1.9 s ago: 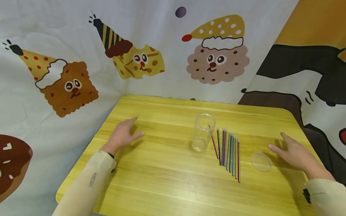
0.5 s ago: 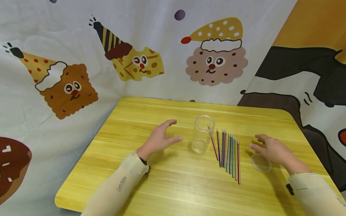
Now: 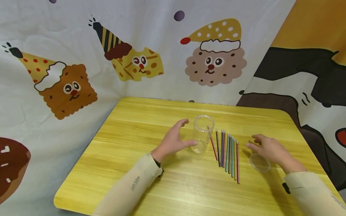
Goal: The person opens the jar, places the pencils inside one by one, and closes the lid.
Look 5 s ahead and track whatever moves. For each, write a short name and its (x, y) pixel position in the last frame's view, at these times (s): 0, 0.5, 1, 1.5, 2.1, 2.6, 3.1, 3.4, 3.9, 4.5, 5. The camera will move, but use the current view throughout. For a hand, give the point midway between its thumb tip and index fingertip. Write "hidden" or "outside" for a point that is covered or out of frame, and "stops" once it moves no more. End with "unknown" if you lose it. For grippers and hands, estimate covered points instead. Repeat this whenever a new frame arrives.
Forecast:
left hand: (194, 131) (199, 132) (203, 132) (205, 132) (205, 131) (205, 131) (203, 130) stops
right hand: (251, 141) (246, 142) (241, 144) (240, 146) (239, 146) (240, 147) (240, 147) stops

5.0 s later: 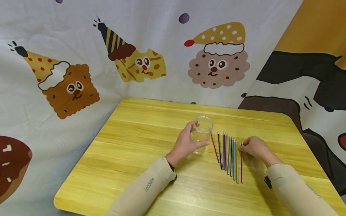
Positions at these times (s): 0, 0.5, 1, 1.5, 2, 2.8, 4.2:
red pencil: (242, 162) (242, 162) (243, 162) (244, 161) (246, 156) (245, 146) (250, 126)
right hand: (244, 148) (243, 150) (243, 151) (244, 149) (244, 142) (246, 131) (259, 117)

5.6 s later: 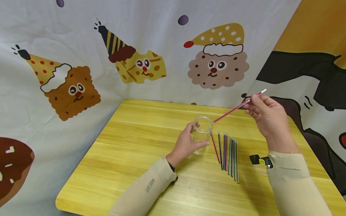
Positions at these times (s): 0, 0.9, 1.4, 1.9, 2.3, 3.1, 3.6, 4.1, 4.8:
red pencil: (240, 106) (228, 110) (225, 112) (217, 117) (211, 121) (205, 127) (203, 128) (201, 129) (198, 138)
right hand: (253, 98) (240, 100) (236, 103) (226, 107) (219, 113) (212, 118) (210, 120) (206, 120) (205, 120)

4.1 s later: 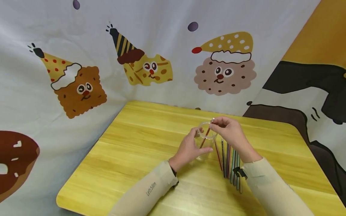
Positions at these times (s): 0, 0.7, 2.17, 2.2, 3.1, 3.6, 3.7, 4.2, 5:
red pencil: (207, 134) (203, 144) stops
yellow pencil: (241, 171) (241, 171) (241, 171) (241, 171) (242, 169) (244, 167) (244, 167) (248, 169) (251, 153)
right hand: (212, 125) (211, 125) (244, 152) (244, 152) (246, 151) (247, 152) (246, 151) (246, 151) (249, 135)

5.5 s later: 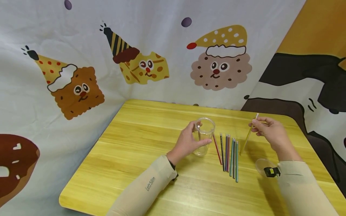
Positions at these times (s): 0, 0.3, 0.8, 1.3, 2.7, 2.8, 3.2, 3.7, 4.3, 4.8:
yellow pencil: (249, 134) (252, 124) (249, 116) (249, 110) (226, 108) (223, 109) (214, 115) (209, 123) (206, 127) (205, 128)
right hand: (253, 121) (259, 112) (261, 104) (262, 100) (235, 96) (232, 97) (220, 104) (212, 113) (208, 118) (208, 119)

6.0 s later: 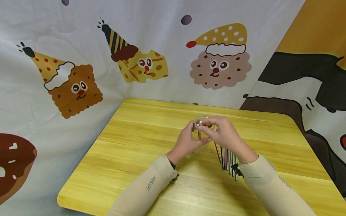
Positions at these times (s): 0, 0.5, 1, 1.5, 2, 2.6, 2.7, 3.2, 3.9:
right hand: (200, 127) (200, 128) (200, 127) (217, 118) (235, 128) (240, 144) (240, 145) stops

